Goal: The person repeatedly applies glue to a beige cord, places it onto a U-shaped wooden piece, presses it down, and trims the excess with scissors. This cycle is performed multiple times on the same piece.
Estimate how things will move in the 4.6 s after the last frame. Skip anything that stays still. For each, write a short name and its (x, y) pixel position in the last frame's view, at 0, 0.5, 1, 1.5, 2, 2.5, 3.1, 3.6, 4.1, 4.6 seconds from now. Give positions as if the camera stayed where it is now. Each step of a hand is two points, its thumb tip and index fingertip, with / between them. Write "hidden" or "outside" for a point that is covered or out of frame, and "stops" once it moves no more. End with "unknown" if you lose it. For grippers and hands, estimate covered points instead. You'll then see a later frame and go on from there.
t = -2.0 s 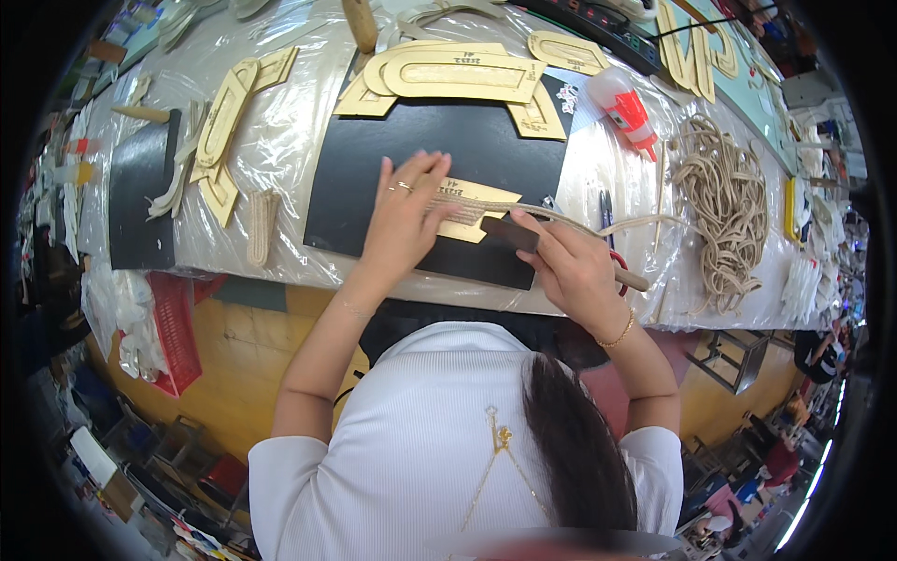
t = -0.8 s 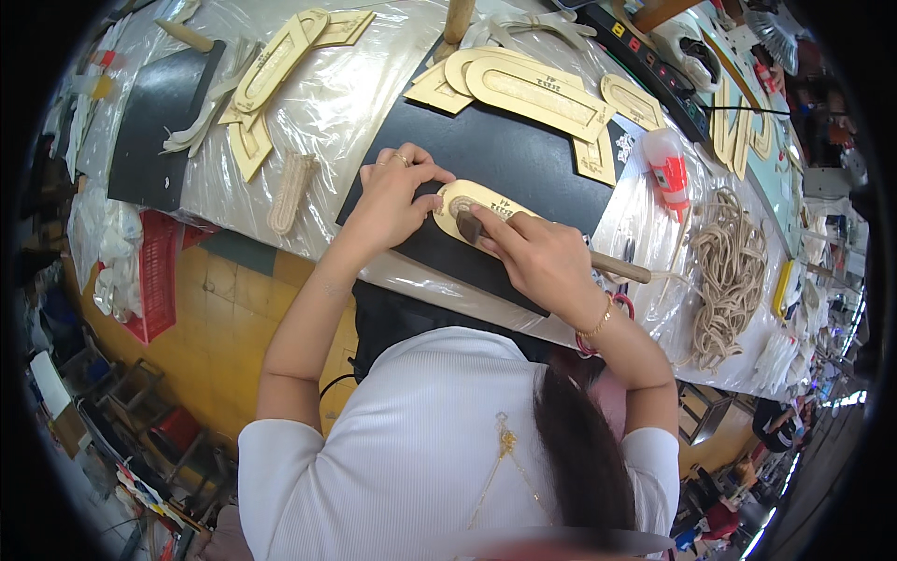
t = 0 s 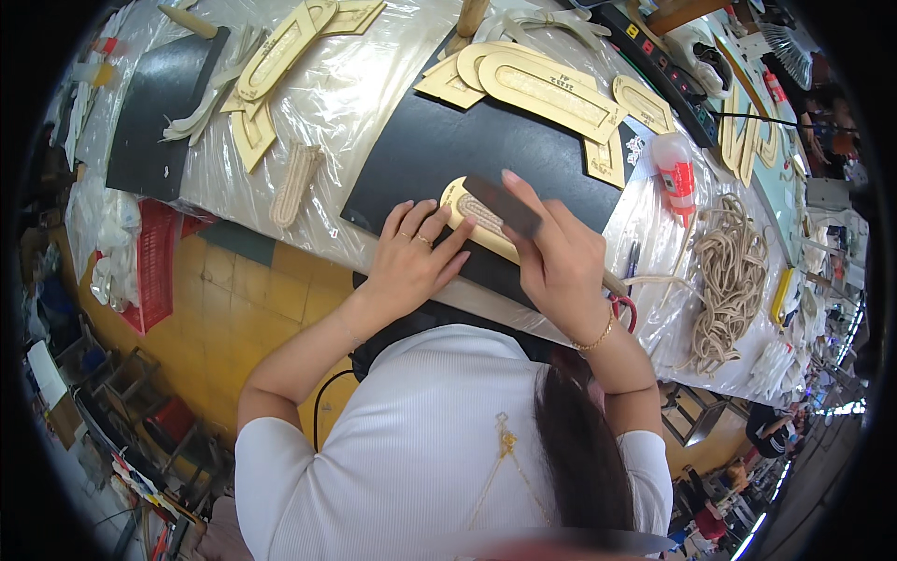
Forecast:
hammer with wooden handle: (558, 247) (570, 243) (598, 267) (652, 283) (635, 288) (689, 336) (694, 369) stops
red-handled scissors: (617, 306) (617, 306) (617, 306) (617, 306) (617, 306) (617, 306) (614, 304) (607, 346) (585, 325) (565, 322)
U-shaped wooden template: (488, 224) (488, 219) (504, 223) (500, 221) (510, 226) (513, 226) (513, 224) (510, 213) stops
coiled beige cord piece: (485, 217) (484, 215) (489, 212) (499, 221) (505, 223) (508, 226) (510, 226) (577, 277) (570, 306) (566, 301)
left hand: (460, 257)/(464, 229) (459, 253)/(465, 212) (470, 219)/(473, 179) (468, 221)/(474, 195) (470, 218)/(477, 193) (489, 239)/(499, 208) (503, 237)/(490, 222) (592, 250)/(584, 248) (592, 273)/(579, 277) (587, 270)/(576, 273)
right hand: (492, 227)/(490, 184) (499, 219)/(495, 176) (510, 237)/(510, 198) (551, 250)/(564, 210) (546, 265)/(553, 224) (655, 312)/(673, 299) (593, 332)/(612, 302) (568, 377)/(575, 333) (555, 359)/(549, 307) (536, 333)/(542, 324)

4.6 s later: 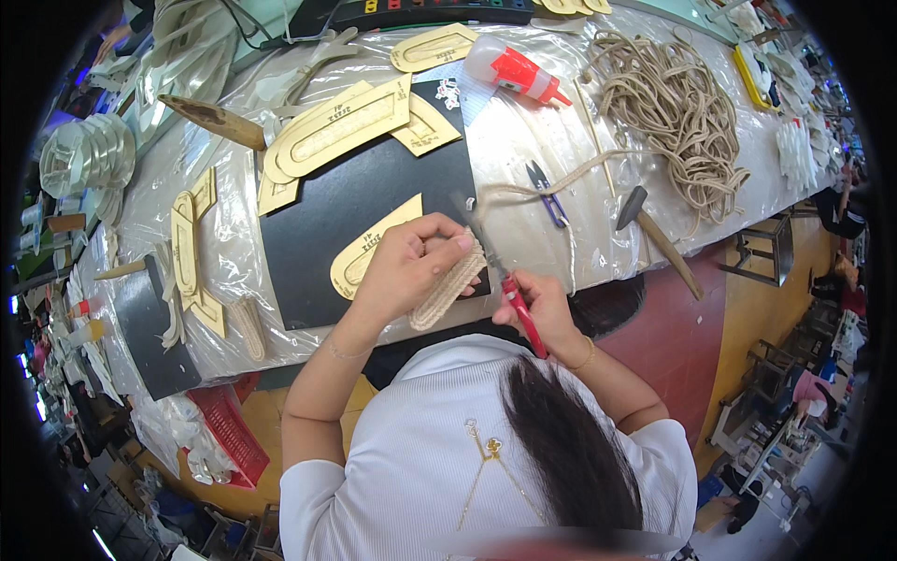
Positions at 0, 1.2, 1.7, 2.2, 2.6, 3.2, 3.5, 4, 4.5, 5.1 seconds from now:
red-handled scissors: (510, 286) (464, 224) stops
glue bottle with red label: (516, 72) (566, 28) (569, 135) (587, 138) (582, 146) (580, 117) (576, 103) (566, 112) (471, 196) (449, 203)
coiled beige cord piece: (448, 286) (389, 251) (409, 255) (407, 259) (409, 259) (419, 270) (417, 288) (246, 315) (248, 326) (248, 326)
left hand: (467, 238)/(467, 245) (423, 258)/(393, 214) (441, 279)/(416, 217) (443, 277)/(417, 215) (447, 279)/(420, 216) (451, 294)/(429, 225) (452, 311)/(431, 244) (253, 311)/(230, 310) (289, 299)/(232, 287) (388, 296)/(352, 260)
right hand: (482, 316)/(499, 299) (506, 54)/(545, 6) (694, 234)/(508, 59) (695, 231)/(529, 78) (690, 232)/(527, 76) (647, 176)/(544, 53) (623, 138)/(555, 53) (594, 119)/(557, 71) (444, 237)/(462, 160) (416, 246)/(434, 193)

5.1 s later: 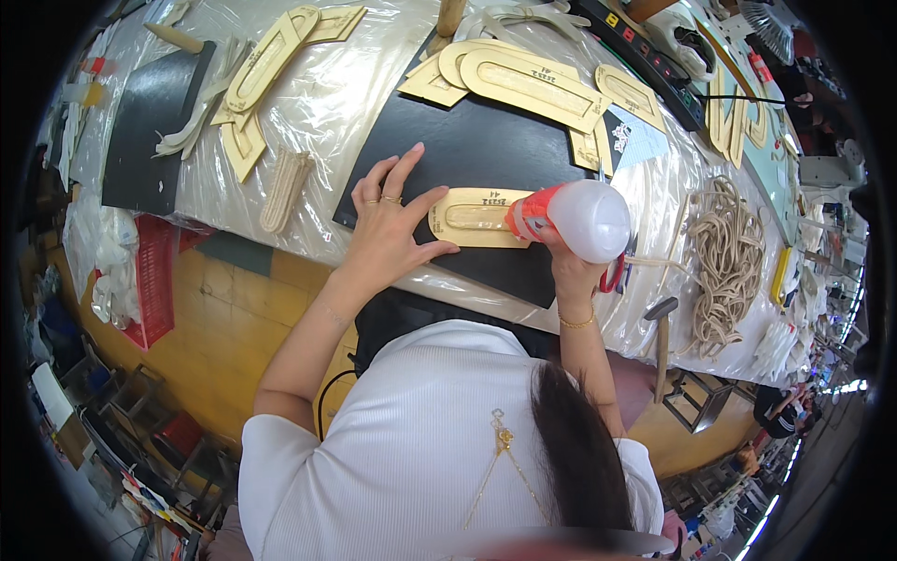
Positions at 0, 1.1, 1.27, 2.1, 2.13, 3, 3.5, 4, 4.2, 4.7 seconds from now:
glue bottle with red label: (572, 217) (644, 168) (647, 167) (653, 181) stops
thin pale backing strip: hidden hidden hidden hidden hidden hidden hidden (353, 3) outside (470, 227)
left hand: (449, 251)/(443, 197) (434, 249)/(431, 189) (421, 209)/(417, 150) (340, 8)/(328, 2) (339, 10)/(328, 3) (334, 9)/(320, 7) outside/(318, 0) (335, 3)/(325, 4) outside (437, 218)/(426, 198)
right hand: (523, 231)/(566, 201) (629, 184)/(664, 159) (634, 168)/(669, 140) (618, 197)/(634, 173) (612, 194)/(628, 169) (579, 210)/(588, 181) (561, 211)/(569, 183) (566, 221)/(573, 193) (556, 220)/(571, 181) (496, 237)/(494, 222)

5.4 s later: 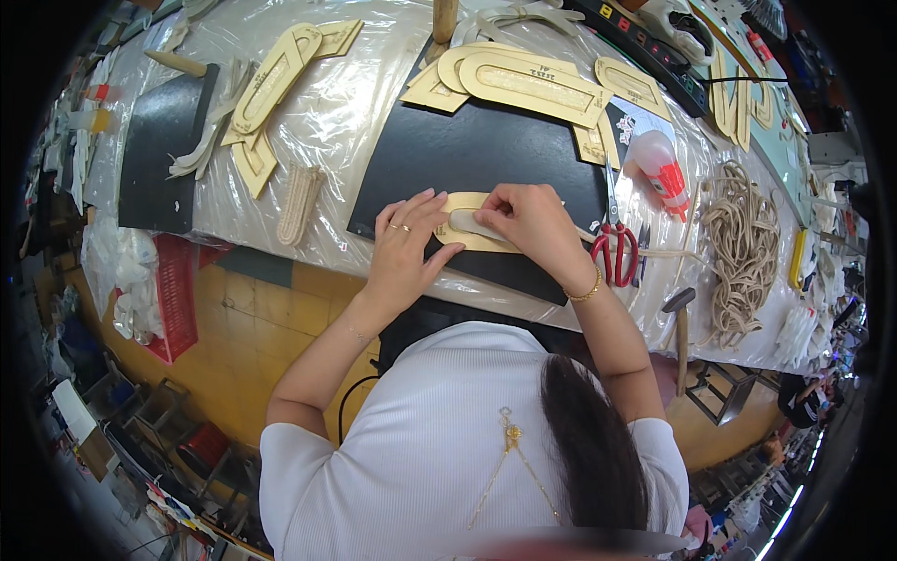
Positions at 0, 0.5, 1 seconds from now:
left hand: (455, 247)/(448, 213) (454, 250)/(464, 223) (449, 251)/(460, 223)
right hand: (479, 215)/(489, 211) (479, 217)/(490, 212) (523, 223)/(528, 205)

